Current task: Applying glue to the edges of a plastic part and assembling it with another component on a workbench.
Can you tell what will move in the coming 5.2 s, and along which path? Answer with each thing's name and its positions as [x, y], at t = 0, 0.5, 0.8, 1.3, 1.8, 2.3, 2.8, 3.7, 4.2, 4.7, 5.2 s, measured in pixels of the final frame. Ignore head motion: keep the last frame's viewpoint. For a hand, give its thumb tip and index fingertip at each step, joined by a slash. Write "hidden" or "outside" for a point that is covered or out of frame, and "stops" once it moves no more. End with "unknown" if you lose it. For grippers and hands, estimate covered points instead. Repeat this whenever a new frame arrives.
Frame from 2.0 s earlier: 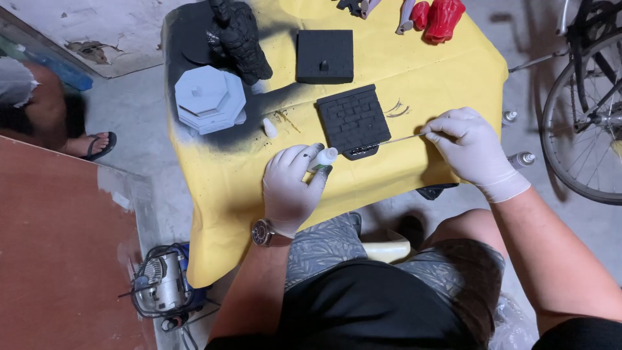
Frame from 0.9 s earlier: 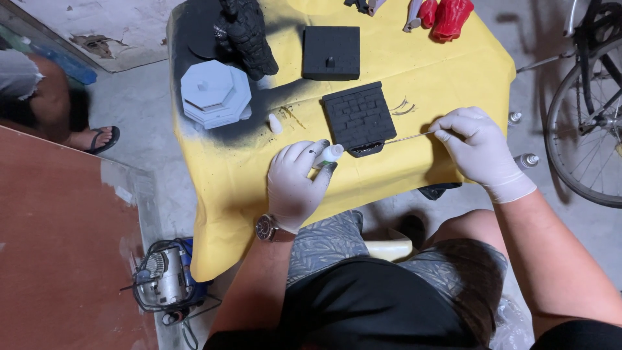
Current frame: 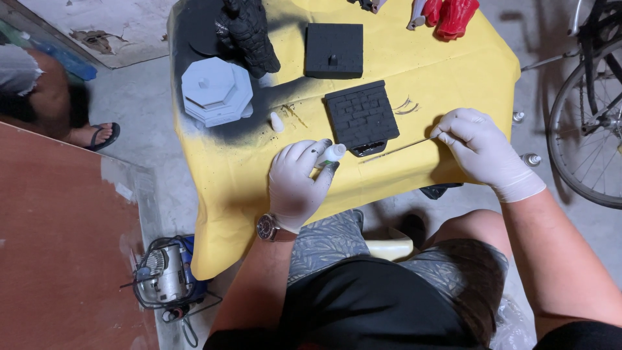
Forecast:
small white glue bottle: [330, 156] [330, 155] [331, 155] [330, 154] [330, 155] [331, 155] [331, 155] [330, 155] [331, 155] [333, 155] [353, 160]
thin metal applicator rod: [399, 150] [403, 143] [404, 140] [404, 138] [405, 141] [410, 138] [413, 138] [402, 139] [397, 140] [413, 140] [393, 152]
left hand: [334, 158]/[328, 145] [335, 158]/[328, 144] [335, 158]/[329, 146] [335, 156]/[328, 145] [334, 157]/[328, 145] [335, 157]/[327, 146] [335, 157]/[327, 146] [335, 156]/[326, 146] [334, 157]/[326, 146] [325, 160]/[328, 144] [348, 162]/[350, 145]
right hand: [440, 132]/[436, 138] [439, 134]/[434, 133] [440, 131]/[432, 131] [445, 128]/[437, 130] [447, 128]/[436, 132] [452, 122]/[446, 129] [457, 122]/[448, 129] [435, 127]/[435, 128] [432, 125]/[430, 132] [488, 129]/[454, 131] [441, 143]/[420, 152]

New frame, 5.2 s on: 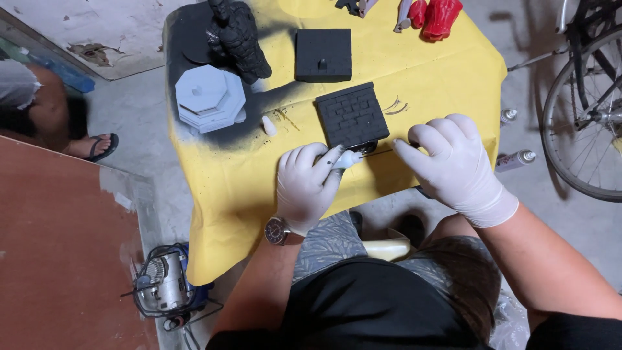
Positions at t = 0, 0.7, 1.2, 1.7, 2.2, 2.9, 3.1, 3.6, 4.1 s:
small white glue bottle: [344, 160] [331, 154] stops
thin metal applicator rod: [382, 151] [407, 141] [403, 142] [415, 134] [397, 139] [388, 140] stops
left hand: [340, 162]/[341, 145] [330, 157]/[328, 143] [332, 155]/[328, 143] [331, 156]/[326, 143] [333, 153]/[327, 144] [332, 158]/[326, 138] stops
right hand: [428, 139]/[407, 150] [446, 131]/[443, 132] [440, 132]/[438, 133] [451, 124]/[448, 126] [432, 131]/[428, 131] [419, 133]/[422, 136] [420, 132]/[425, 136] [420, 132]/[422, 136] [415, 137]/[418, 138]

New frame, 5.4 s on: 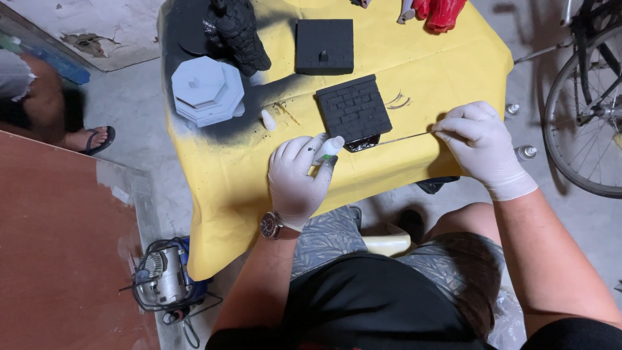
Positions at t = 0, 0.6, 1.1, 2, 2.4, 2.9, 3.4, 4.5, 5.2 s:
thin metal applicator rod: [401, 139] [414, 132] [413, 133] [404, 137] [413, 130] [386, 142] [413, 136] [395, 138] [409, 135]
right hand: [435, 130]/[436, 130] [449, 124]/[451, 125] [448, 126]/[449, 127] [447, 120]/[440, 132] [463, 113]/[449, 124] [427, 128]/[417, 140] [447, 130]/[449, 130] [426, 134]/[428, 133] [443, 128]/[443, 127]

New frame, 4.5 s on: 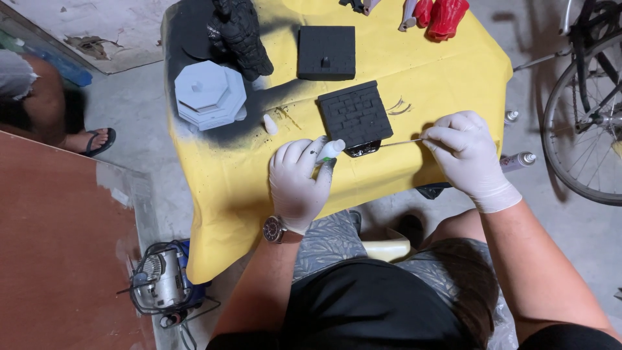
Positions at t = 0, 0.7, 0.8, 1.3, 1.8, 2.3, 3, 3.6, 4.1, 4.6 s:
small white glue bottle: [328, 152] [329, 152] [328, 152] [328, 152] [296, 162] [245, 149] [278, 149] stops
thin metal applicator rod: [396, 144] [409, 141] [403, 141] [421, 137] [414, 146] [397, 147] [407, 146] [465, 129] [487, 142] [490, 141]
left hand: [330, 157]/[324, 138] [330, 155]/[323, 142] [331, 156]/[323, 142] [330, 156]/[323, 141] [301, 167]/[290, 152] [254, 155]/[243, 142] [283, 164]/[261, 136] [358, 95]/[369, 93] [350, 117]/[383, 107] [345, 114]/[376, 99]
right hand: [426, 140]/[428, 140] [444, 135]/[443, 134] [434, 135]/[435, 135] [456, 131]/[454, 133] [446, 146]/[444, 142] [430, 147]/[430, 144] [439, 147]/[438, 144] [498, 147]/[496, 145] [514, 167]/[511, 166] [512, 167]/[513, 165]

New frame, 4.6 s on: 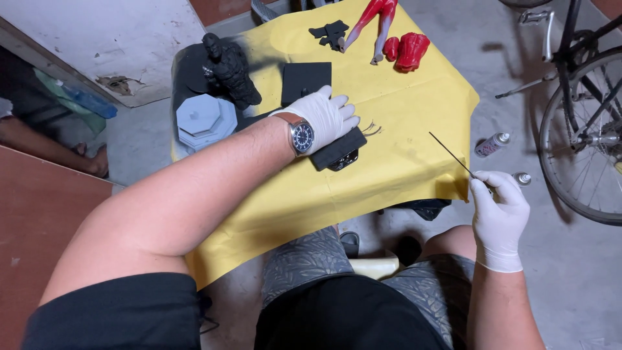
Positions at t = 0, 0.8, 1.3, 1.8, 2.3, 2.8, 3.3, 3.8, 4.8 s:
thin metal applicator rod: [453, 157] [416, 139] [410, 117] [412, 116] [414, 132] [411, 129] [404, 130] [391, 107] [246, 144]
black brick-patterned model part: [332, 137] [312, 113] [317, 124] [325, 119] [330, 121] [330, 128] [331, 125] [269, 73] [206, 167]
left hand: [322, 135]/[350, 122] [298, 154]/[299, 72] [300, 164]/[307, 76] [306, 155]/[317, 72] [318, 152]/[319, 76] [318, 159]/[320, 76] [319, 171]/[318, 75] [282, 139]/[238, 41] [225, 196]/[178, 153]
right hand: [475, 181]/[474, 178] [461, 143]/[460, 142] [454, 127]/[451, 126] [457, 131]/[454, 132] [453, 142]/[451, 143] [448, 136]/[449, 139] [441, 137]/[443, 138] [436, 125]/[432, 122] [259, 120]/[269, 129]

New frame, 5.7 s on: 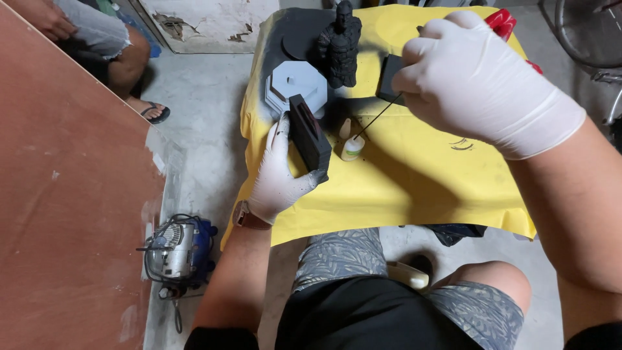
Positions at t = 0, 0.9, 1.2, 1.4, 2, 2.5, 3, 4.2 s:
thin metal applicator rod: [379, 115] [404, 111] [401, 116] [399, 106] [387, 106] [394, 114] [390, 134] [387, 146]
black brick-patterned model part: [309, 138] [305, 142] [302, 144] [300, 146] [335, 176] [342, 177] [345, 176] [348, 178]
left hand: [326, 168]/[289, 112] [292, 152]/[295, 102] [286, 155]/[299, 105] [276, 155]/[297, 124] [290, 170]/[339, 126] [297, 172]/[357, 147] [303, 173]/[359, 142] [305, 174]/[369, 157]
right hand: [416, 82]/[423, 94] [449, 87]/[448, 90] [446, 93]/[437, 98] [449, 84]/[449, 88] [436, 89]/[430, 94] [441, 110]/[439, 114] [431, 136]/[429, 138] [424, 148]/[423, 153]

